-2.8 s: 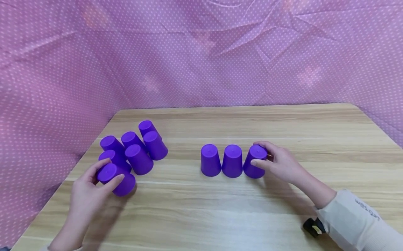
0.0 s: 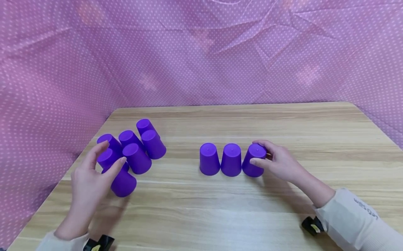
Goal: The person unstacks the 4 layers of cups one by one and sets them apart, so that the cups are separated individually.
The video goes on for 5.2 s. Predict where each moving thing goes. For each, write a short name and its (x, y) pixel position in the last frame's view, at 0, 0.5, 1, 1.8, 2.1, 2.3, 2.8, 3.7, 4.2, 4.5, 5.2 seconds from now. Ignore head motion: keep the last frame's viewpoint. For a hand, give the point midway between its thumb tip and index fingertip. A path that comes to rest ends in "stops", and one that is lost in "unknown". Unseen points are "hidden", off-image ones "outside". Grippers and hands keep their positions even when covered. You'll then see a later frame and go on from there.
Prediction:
purple plastic cup: (210, 159) (210, 159) (210, 159) (210, 159) (210, 158) (210, 158) (210, 158) (202, 160) (188, 158) (176, 155) (135, 145)
left hand: (115, 151) (143, 140) (181, 142) (209, 147) (209, 147) (210, 148) (210, 148) (201, 149) (185, 147) (172, 143) (129, 134)

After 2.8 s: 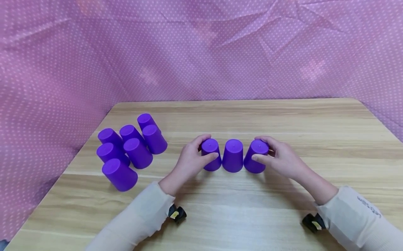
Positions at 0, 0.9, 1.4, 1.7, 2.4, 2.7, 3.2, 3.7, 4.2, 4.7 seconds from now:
purple plastic cup: (212, 155) (203, 156) (189, 155) (177, 151) (135, 141) (117, 140) (91, 139) (71, 138) (73, 143) (81, 151)
left hand: (211, 144) (202, 145) (186, 143) (173, 139) (130, 129) (109, 127) (81, 127) (62, 127) (63, 132) (71, 140)

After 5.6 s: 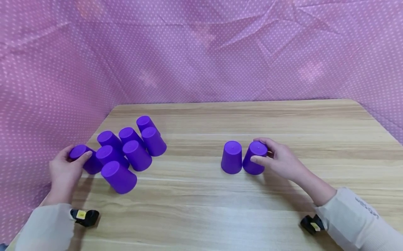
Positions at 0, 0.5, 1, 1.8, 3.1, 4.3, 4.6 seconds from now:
left hand: (80, 148) (81, 148) (71, 142) (94, 125) (202, 143) (233, 152) (234, 152)

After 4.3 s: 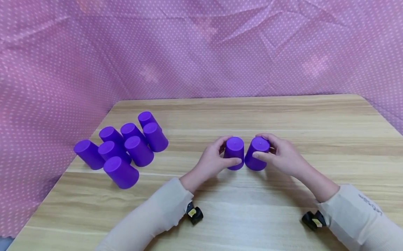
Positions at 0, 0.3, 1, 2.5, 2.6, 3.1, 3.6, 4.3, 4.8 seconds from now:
purple plastic cup: (234, 153) (234, 154) (234, 154) (205, 159) (201, 158) (173, 154) (143, 155) (90, 153) (69, 158)
left hand: (234, 148) (235, 148) (234, 150) (204, 154) (200, 154) (172, 151) (141, 151) (89, 148) (68, 153)

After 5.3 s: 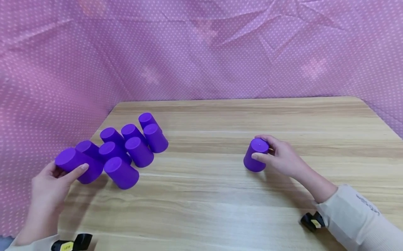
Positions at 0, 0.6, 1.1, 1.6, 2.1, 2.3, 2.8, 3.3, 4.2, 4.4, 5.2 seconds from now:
purple plastic cup: (79, 165) (90, 172) (93, 173) (94, 174) (94, 173) (94, 173) (95, 173) (93, 173) stops
purple plastic cup: (256, 155) (256, 155) (256, 155) (256, 155) (256, 154) (256, 154) (256, 154) (246, 148) (206, 143) (199, 143) (171, 147)
left hand: (78, 161) (87, 167) (91, 167) (94, 168) (94, 170) (95, 169) (94, 169) stops

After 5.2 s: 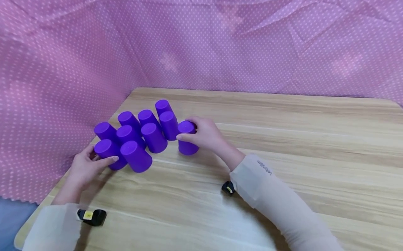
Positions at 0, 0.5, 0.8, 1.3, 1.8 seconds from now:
purple plastic cup: (188, 138) (177, 138) (175, 137) (172, 139) (171, 140)
right hand: (178, 130) (166, 131) (165, 131) (162, 132) (161, 133)

